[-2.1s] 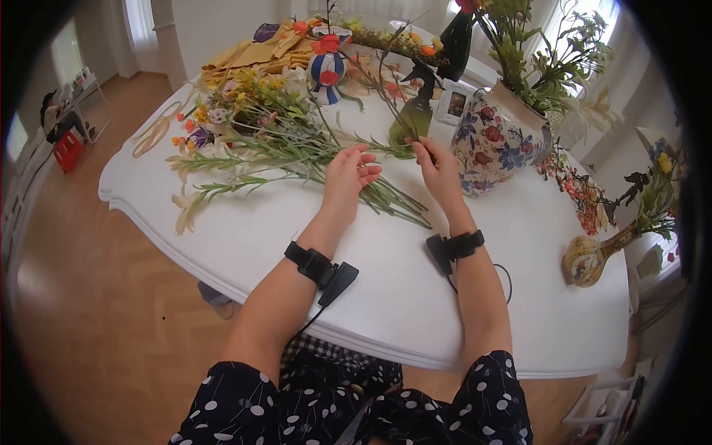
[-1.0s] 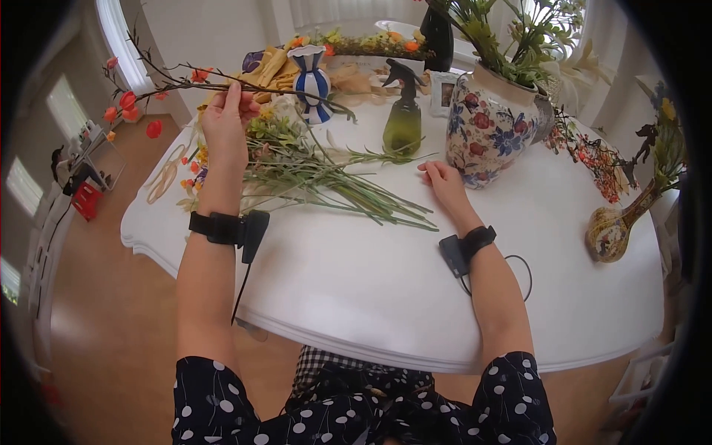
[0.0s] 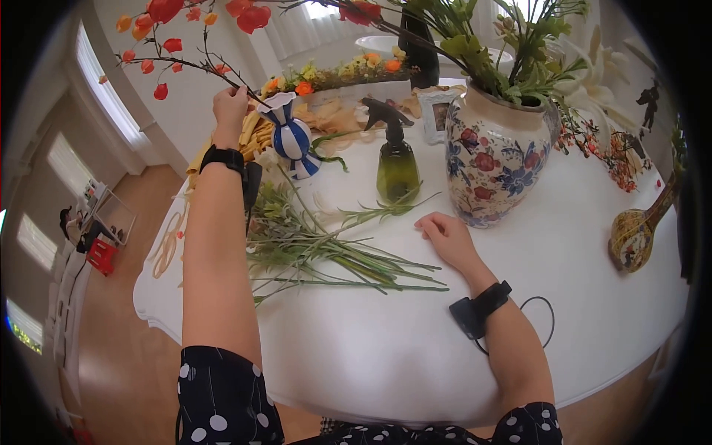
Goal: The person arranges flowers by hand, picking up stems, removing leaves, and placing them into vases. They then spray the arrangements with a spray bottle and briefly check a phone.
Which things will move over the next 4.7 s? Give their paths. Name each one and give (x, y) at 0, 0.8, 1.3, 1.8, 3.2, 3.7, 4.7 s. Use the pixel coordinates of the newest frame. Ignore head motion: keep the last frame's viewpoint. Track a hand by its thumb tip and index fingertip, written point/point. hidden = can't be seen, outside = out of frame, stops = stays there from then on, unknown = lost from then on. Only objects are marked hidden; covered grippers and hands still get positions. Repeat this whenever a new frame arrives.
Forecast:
dark branch with red blossoms: (206, 67) (223, 106) stops
pale lilac flower stem with gray-green leaves: (295, 225) (295, 225) (295, 225) (295, 225) (313, 179) (346, 140) (328, 210)
left hand: (244, 85)/(246, 94) (280, 123)/(274, 123) (364, 231)/(368, 228) (335, 245)/(346, 243) (330, 246)/(329, 230) (311, 250)/(300, 244) (280, 250)/(258, 225)
right hand: (424, 223)/(420, 227) (424, 223)/(419, 226) (420, 226)/(415, 228) (392, 256)/(391, 253) (403, 203)/(393, 209) (428, 188)/(414, 196) (402, 222)/(401, 234)

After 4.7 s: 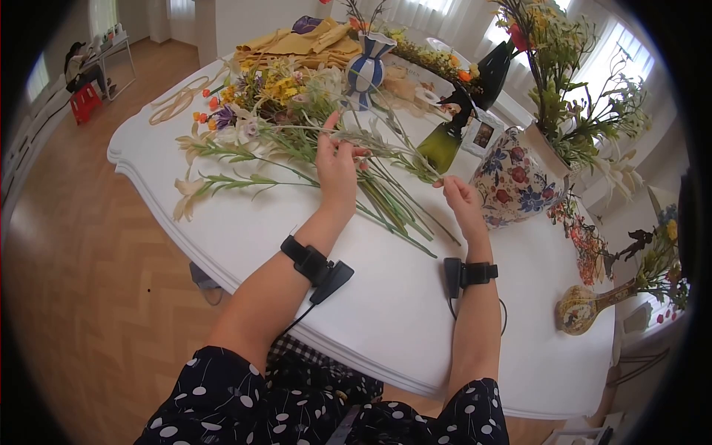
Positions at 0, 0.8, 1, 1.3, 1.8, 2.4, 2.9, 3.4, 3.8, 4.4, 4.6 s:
pale lilac flower stem with gray-green leaves: (373, 142) (376, 133) (352, 136) (342, 149) (350, 117) (360, 110) (384, 124) (390, 130) (392, 130) (371, 105) (329, 67)
left hand: (349, 140)/(338, 109) (378, 148)/(379, 135) (408, 166)/(413, 153) (407, 165)/(413, 152) (409, 159)/(412, 156) (402, 146)/(397, 149) (414, 163)/(411, 167) (422, 171)/(418, 174) (426, 171)/(419, 175) (406, 151)/(402, 155) (367, 105)/(369, 110)
right hand: (445, 180)/(434, 190) (446, 176)/(432, 180) (440, 177)/(426, 186) (429, 179)/(414, 195) (428, 183)/(413, 189) (420, 182)/(414, 178) (428, 156)/(427, 147) (430, 152)/(423, 148) (436, 151)/(424, 150) (452, 160)/(445, 160) (446, 186)/(440, 188)

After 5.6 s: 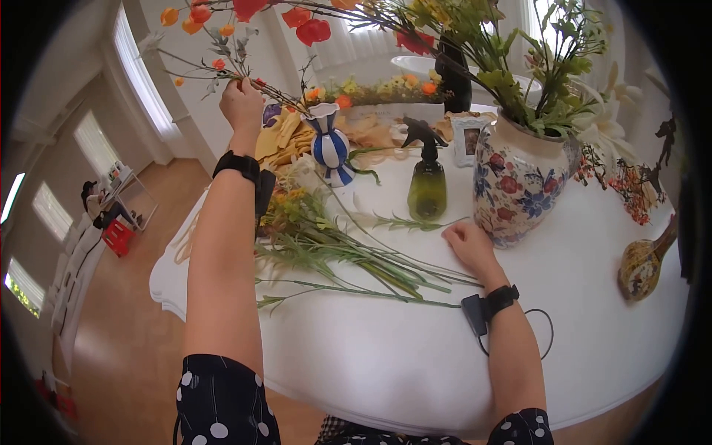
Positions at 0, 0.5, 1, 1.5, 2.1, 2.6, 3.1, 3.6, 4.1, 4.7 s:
pale lilac flower stem with gray-green leaves: (231, 65) (297, 73) (334, 88) (346, 81) stops
leafy stem with yellow flowers: (300, 226) (300, 226) (300, 226) (300, 226) (300, 226) (304, 196) (287, 237) (285, 237) (291, 244) (296, 260)
large white flower on a long bare stem: (332, 194) (332, 194) (332, 194) (332, 194) (332, 194) (332, 194) (332, 194) (338, 196) (353, 144) (317, 211)
left hand: (247, 78)/(252, 84) (303, 91)/(298, 93) (314, 112)/(309, 114) (342, 165)/(337, 162) (390, 251)/(392, 252) (375, 249)/(385, 246) (336, 250)/(350, 240) (334, 252)/(334, 242) (348, 251)/(365, 250) (296, 223)/(317, 207)
right hand: (448, 234)/(448, 236) (448, 233)/(449, 235) (448, 232)/(448, 234) (448, 233)/(449, 234) (415, 262)/(420, 261) (413, 240)/(414, 238) (388, 256)/(395, 262) (373, 232)/(377, 229) (441, 178)/(442, 176) (459, 208)/(454, 215)

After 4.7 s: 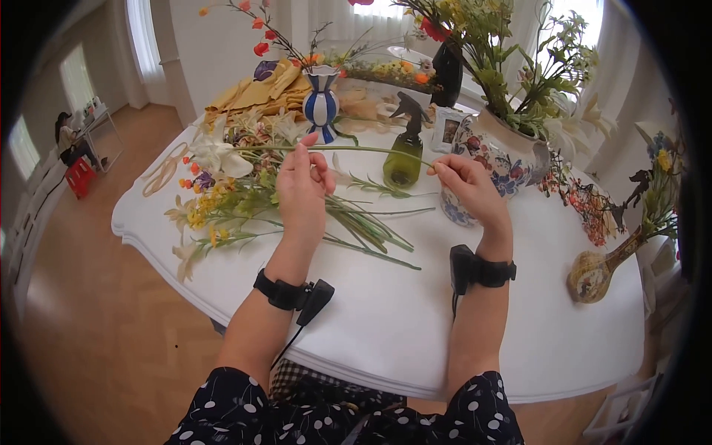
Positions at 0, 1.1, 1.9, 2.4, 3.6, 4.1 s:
large white flower on a long bare stem: (311, 148) outside (282, 16) (272, 28) (277, 45) (277, 45)
left hand: (299, 147)/(318, 139) outside (295, 25)/(299, 32) (288, 37)/(288, 39) (367, 208)/(375, 212) (361, 215)/(369, 220)
right hand: (439, 166)/(433, 173) (444, 197)/(435, 183) (430, 205)/(423, 187) (425, 203)/(419, 186) (392, 208)/(391, 198) (393, 206)/(392, 199)

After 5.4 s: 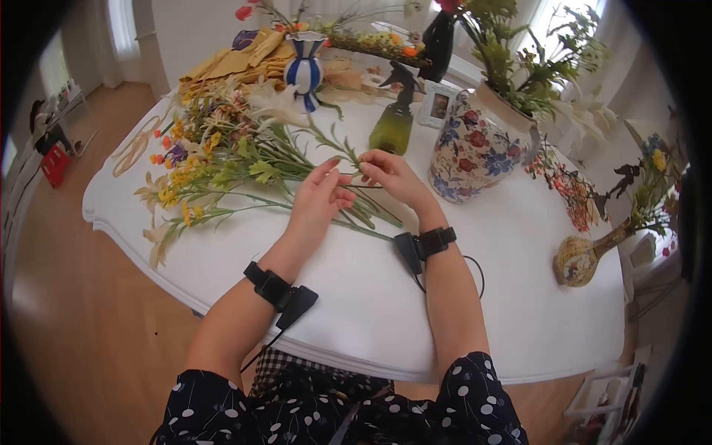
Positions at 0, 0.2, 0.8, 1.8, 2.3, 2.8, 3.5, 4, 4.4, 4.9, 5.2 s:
leafy stem with yellow flowers: (250, 170) (250, 170) (250, 170) (250, 170) (250, 170) (270, 99) (227, 138) (213, 148) (213, 150) (215, 147) (212, 135)
white lily stem with narrow leaves: (332, 142) (305, 158) (303, 160) (364, 148) (345, 157) stops
left hand: (339, 172)/(346, 162) (335, 168)/(340, 157) (334, 168)/(338, 154) (347, 183)/(352, 182) (334, 186)/(334, 182) (325, 176)/(324, 167) (287, 150)/(298, 145) (254, 146)/(262, 145) (273, 144)/(283, 141) stops
right hand: (362, 166)/(359, 167) (355, 179)/(351, 179) (362, 177)/(358, 174) (389, 162)/(390, 156) (353, 190)/(358, 181) (371, 152)/(370, 150) (362, 168)/(366, 172) (373, 163)/(380, 174) (372, 172)/(377, 185) stops

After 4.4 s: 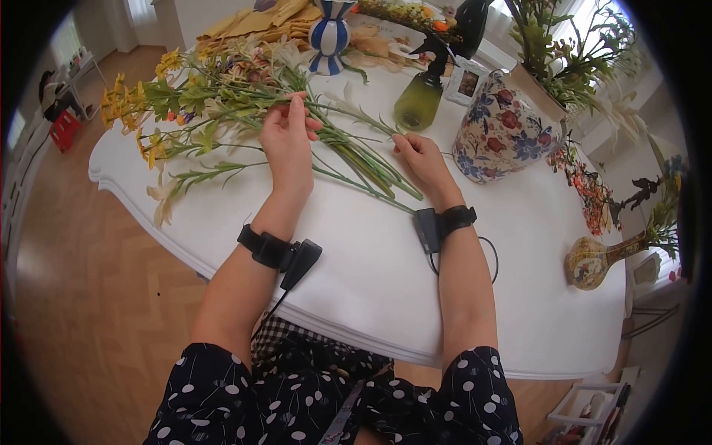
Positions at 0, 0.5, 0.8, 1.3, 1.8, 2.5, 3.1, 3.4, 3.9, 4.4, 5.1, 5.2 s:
leafy stem with yellow flowers: (228, 105) (230, 102) (227, 89) (229, 81) (237, 72) hidden outside outside outside outside outside hidden
left hand: (295, 98)/(306, 96) (293, 98)/(308, 94) (292, 97)/(305, 90) (296, 90)/(302, 84) (323, 83)/(324, 80) outside outside outside outside outside outside outside
right hand: (397, 139)/(400, 154) (396, 140)/(400, 153) (396, 140)/(400, 154) (398, 139)/(400, 153) (404, 138)/(407, 152) (410, 140)/(409, 142) stops

